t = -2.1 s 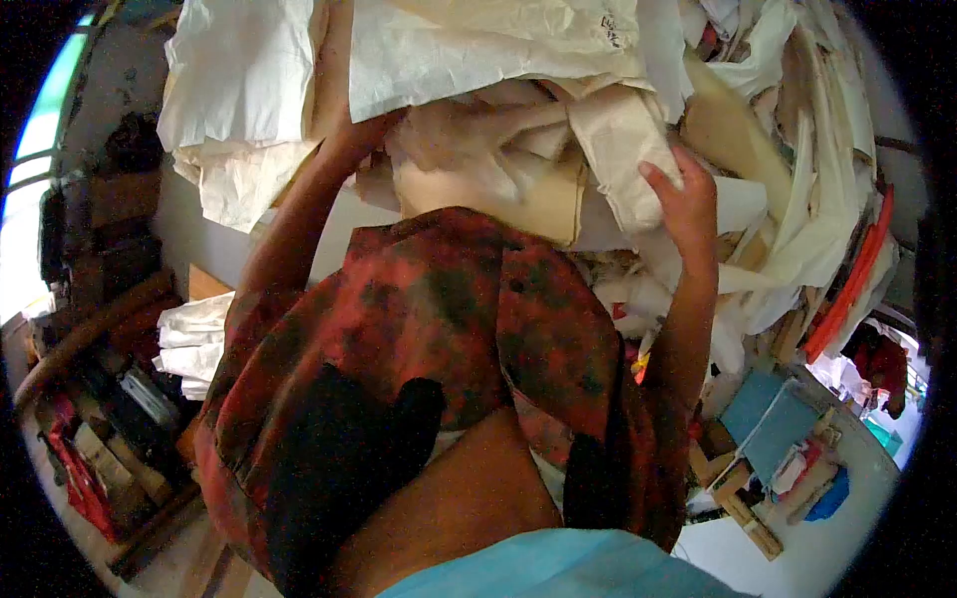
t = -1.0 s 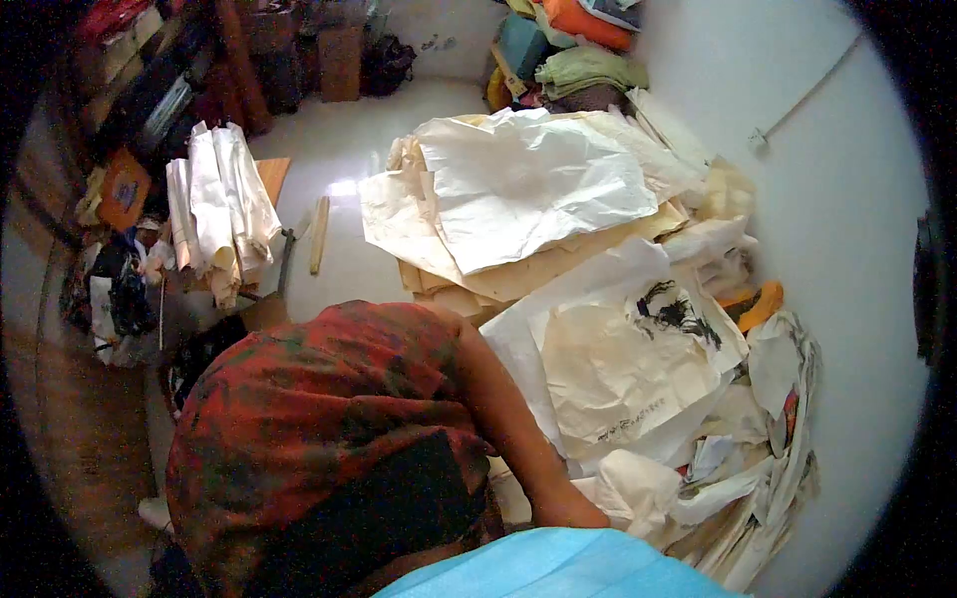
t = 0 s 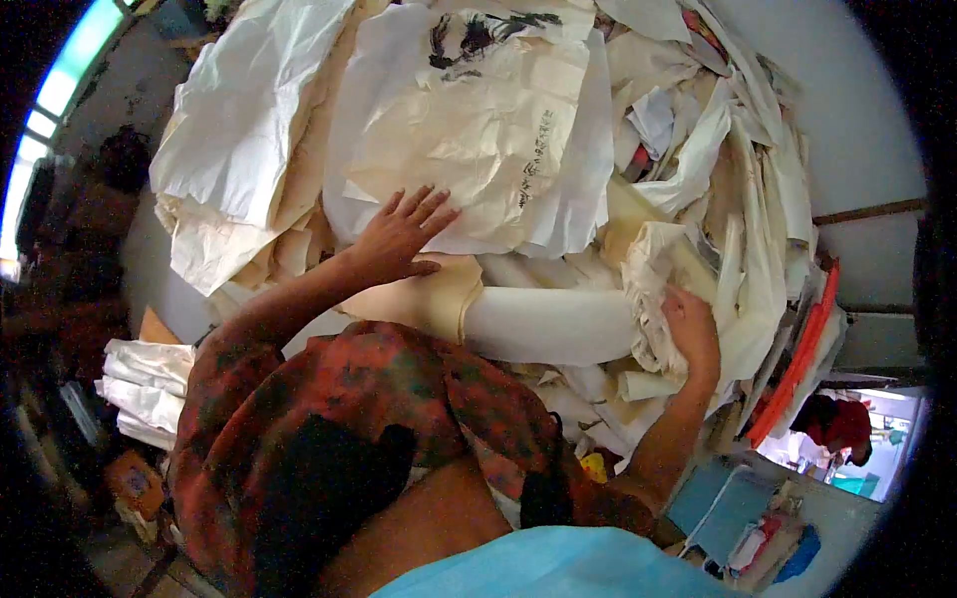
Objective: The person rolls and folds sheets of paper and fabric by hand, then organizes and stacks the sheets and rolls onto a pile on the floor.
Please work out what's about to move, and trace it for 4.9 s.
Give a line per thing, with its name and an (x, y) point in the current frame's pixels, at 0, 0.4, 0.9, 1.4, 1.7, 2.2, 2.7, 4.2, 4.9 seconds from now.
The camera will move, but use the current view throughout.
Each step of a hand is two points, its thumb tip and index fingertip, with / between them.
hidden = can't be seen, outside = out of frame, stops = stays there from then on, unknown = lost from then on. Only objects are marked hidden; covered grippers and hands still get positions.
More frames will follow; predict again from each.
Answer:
paper sheets with black ink painting: (471, 127) (471, 127) (452, 182) (473, 169) (498, 167) (497, 151) (497, 135) (481, 140) (492, 122)
left hand: (432, 268)/(456, 209) (428, 241)/(446, 197) (438, 238)/(450, 192) (413, 178)/(412, 161) (419, 163)/(429, 133) (446, 186)/(460, 178) (443, 178)/(419, 157) (447, 170)/(455, 145) (470, 124)/(465, 114)
right hand: (666, 308)/(674, 284) (529, 261)/(516, 194) (534, 220)/(501, 195) (541, 195)/(532, 184) (525, 191)/(537, 199) (532, 194)/(549, 162) (495, 196)/(500, 193) (490, 190)/(497, 168) (490, 162)/(507, 135)

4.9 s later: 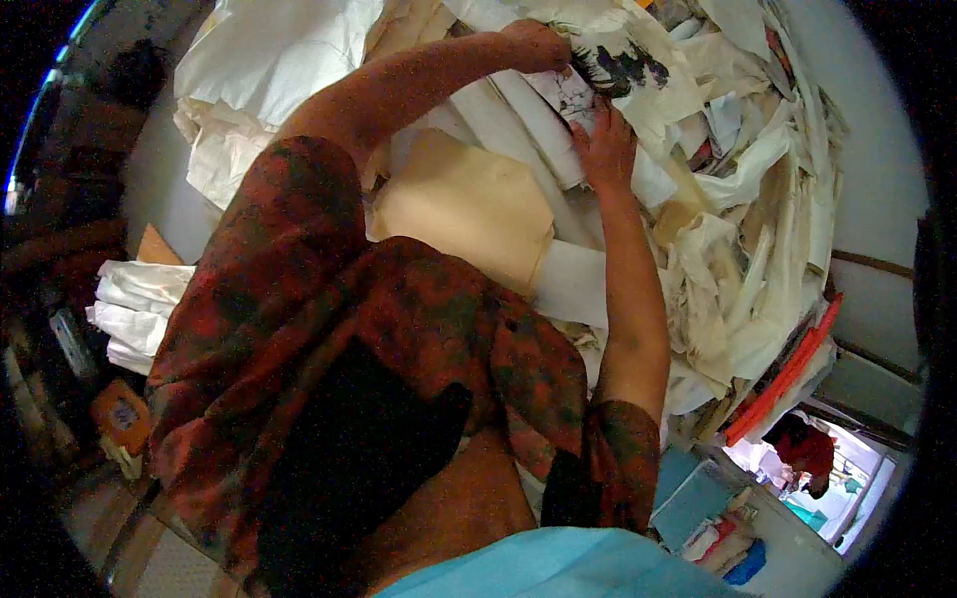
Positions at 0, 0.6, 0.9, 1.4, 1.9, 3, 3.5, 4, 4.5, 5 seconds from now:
paper sheets with black ink painting: (591, 82) (588, 93) (580, 81) (585, 81) (545, 53) (301, 159) (149, 209) (97, 180) (107, 130) (120, 94)
left hand: (562, 76)/(556, 65) (559, 88)/(553, 78) (567, 78)/(567, 68) (574, 70)/(560, 72) (549, 50)/(545, 32) (263, 146)/(304, 123) (131, 186)/(156, 165) (97, 179)/(111, 168) (110, 135)/(120, 133) (120, 105)/(126, 105)
right hand: (577, 120)/(600, 98) (574, 113)/(596, 98) (565, 119)/(591, 88) (611, 86)/(612, 77) (528, 83)/(558, 62) (332, 194)/(335, 172) (164, 236)/(174, 231) (139, 159)/(145, 141) (251, 8)/outside (300, 19)/outside

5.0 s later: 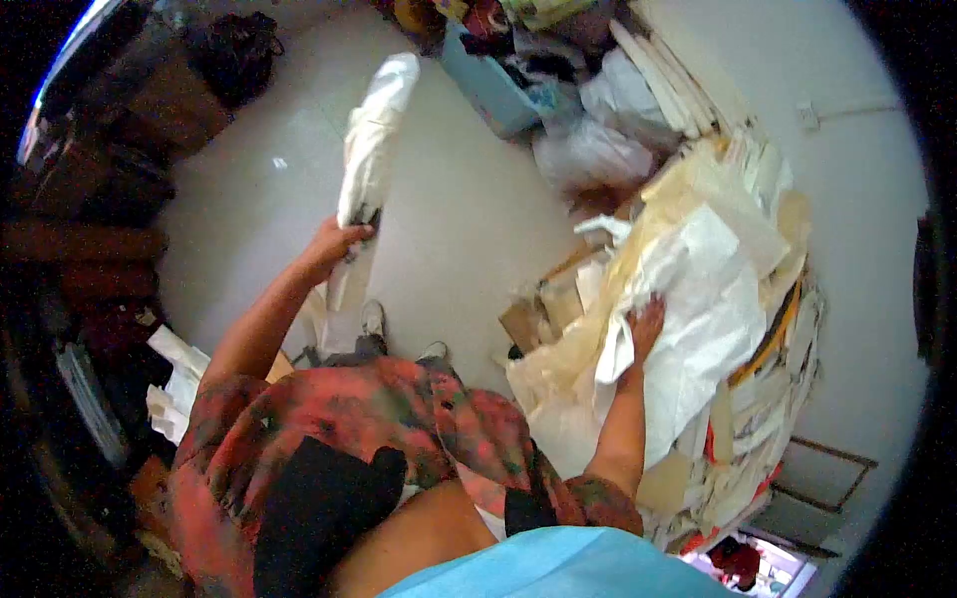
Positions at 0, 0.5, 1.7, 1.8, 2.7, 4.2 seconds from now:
paper sheets with black ink painting: (363, 202) (499, 69) (673, 69) (673, 76) (684, 85) (684, 85)
large white and cream paper sheets: (680, 321) (680, 321) (680, 321) (680, 321) (680, 321) (643, 316)
left hand: (368, 231)/(366, 226) (486, 96)/(481, 79) (665, 58)/(674, 54) (665, 60)/(676, 57) (661, 70)/(675, 58) (636, 373)/(654, 379)
right hand: (629, 308)/(651, 296) (631, 305)/(652, 295) (641, 297)/(652, 289) (642, 301)/(651, 292) (651, 311)/(669, 313) (561, 423)/(552, 441)

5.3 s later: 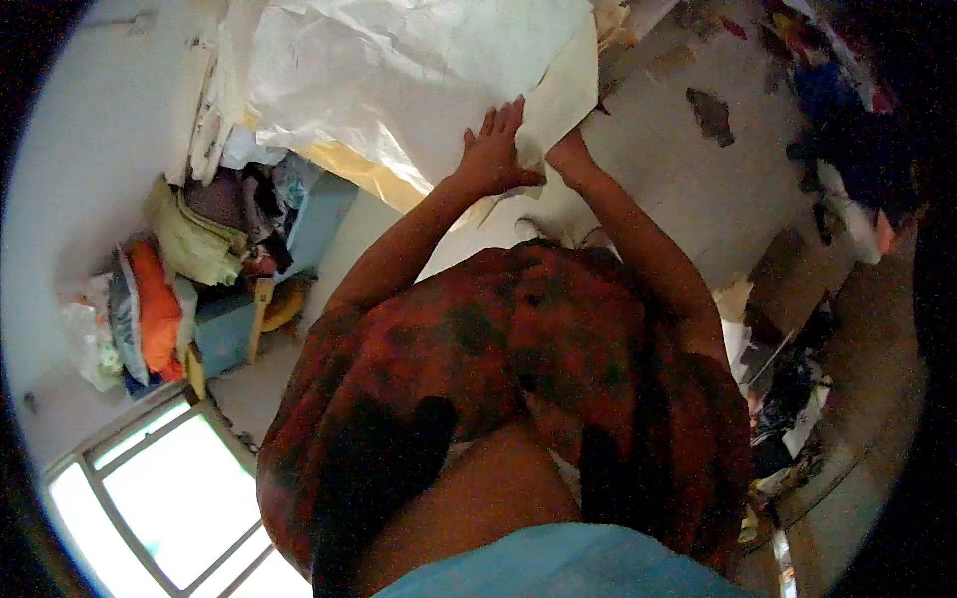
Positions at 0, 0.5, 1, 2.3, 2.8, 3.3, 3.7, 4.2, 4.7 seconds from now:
large white and cream paper sheets: (419, 75) (401, 86) (456, 85) (419, 78) (370, 81) (399, 71) (419, 85) (418, 80) (405, 74)
left hand: (541, 172)/(517, 98) (475, 126)/(473, 113) (459, 134)/(446, 115) (459, 160)/(444, 129) (430, 140)/(404, 143) (402, 131)/(389, 118) (415, 143)/(389, 115) (404, 137)/(362, 115) (391, 125)/(367, 99)
right hand: (527, 116)/(535, 98) (549, 124)/(524, 93) (515, 78)/(478, 82) (473, 95)/(483, 76) (479, 91)/(461, 76) (484, 74)/(410, 63) (472, 65)/(412, 58) (436, 62)/(444, 48) (439, 63)/(389, 55)

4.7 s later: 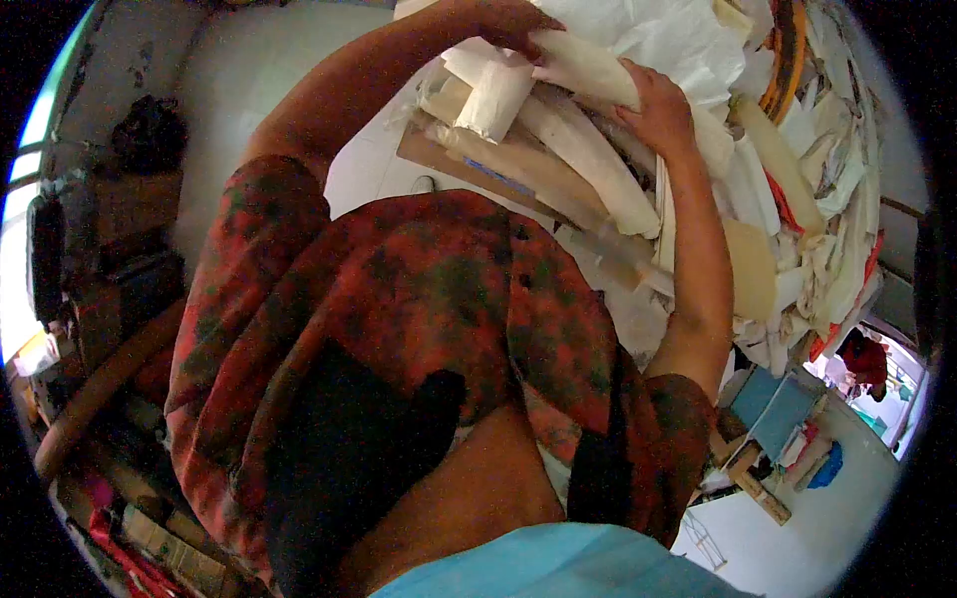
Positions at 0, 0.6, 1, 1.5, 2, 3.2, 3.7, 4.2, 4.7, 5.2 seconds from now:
large white and cream paper sheets: (591, 63) (588, 53) (569, 36) outside (582, 1) outside outside outside outside hidden
left hand: (544, 66)/(565, 34) (543, 76)/(562, 52) (541, 67)/(565, 21) (568, 26)/outside outside outside outside outside outside unknown
right hand: (617, 107)/(623, 59) (622, 115)/(624, 53) (618, 92)/(612, 44) (615, 65)/(616, 4) (609, 25)/(609, 14) (486, 7)/outside (446, 42)/outside outside outside outside

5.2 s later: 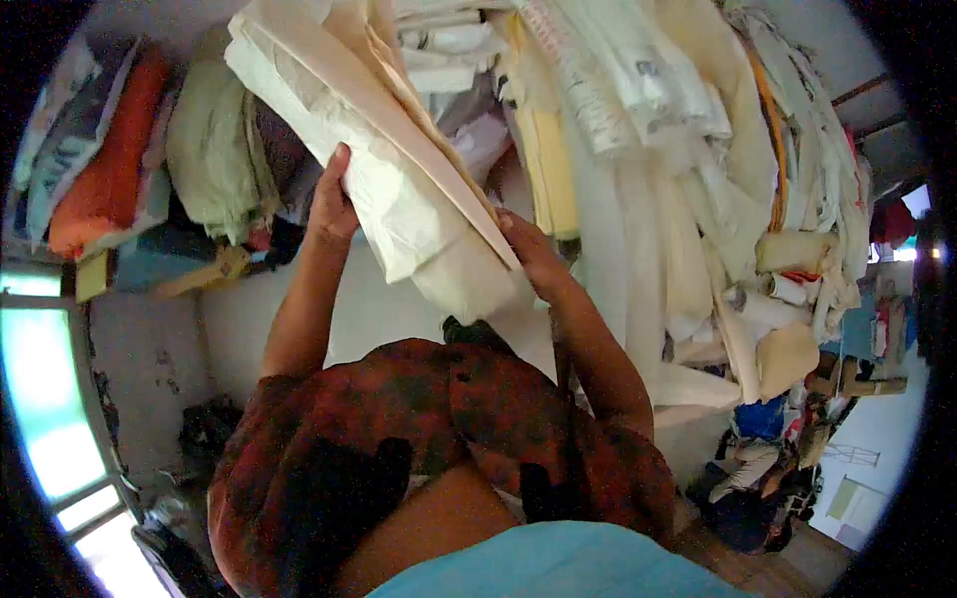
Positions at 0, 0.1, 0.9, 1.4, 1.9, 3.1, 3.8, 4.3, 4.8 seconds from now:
large white and cream paper sheets: (396, 157) (410, 120) outside outside (722, 22) (724, 62) (724, 62) (724, 62) hidden
thin translucent cream sheet: (725, 90) (725, 90) (696, 51) (781, 100) (831, 180) (737, 192) (734, 222) hidden hidden
left hand: (340, 145)/(368, 134) (353, 92)/(380, 89) outside outside outside (720, 100)/(729, 102) (770, 185)/(768, 195) unknown
right hand: (494, 225)/(483, 211) (547, 203)/(538, 189) (720, 78)/(761, 53) (782, 121)/(798, 111) (800, 175)/(808, 170) (773, 198)/(797, 224) (713, 248)/(727, 244) unknown

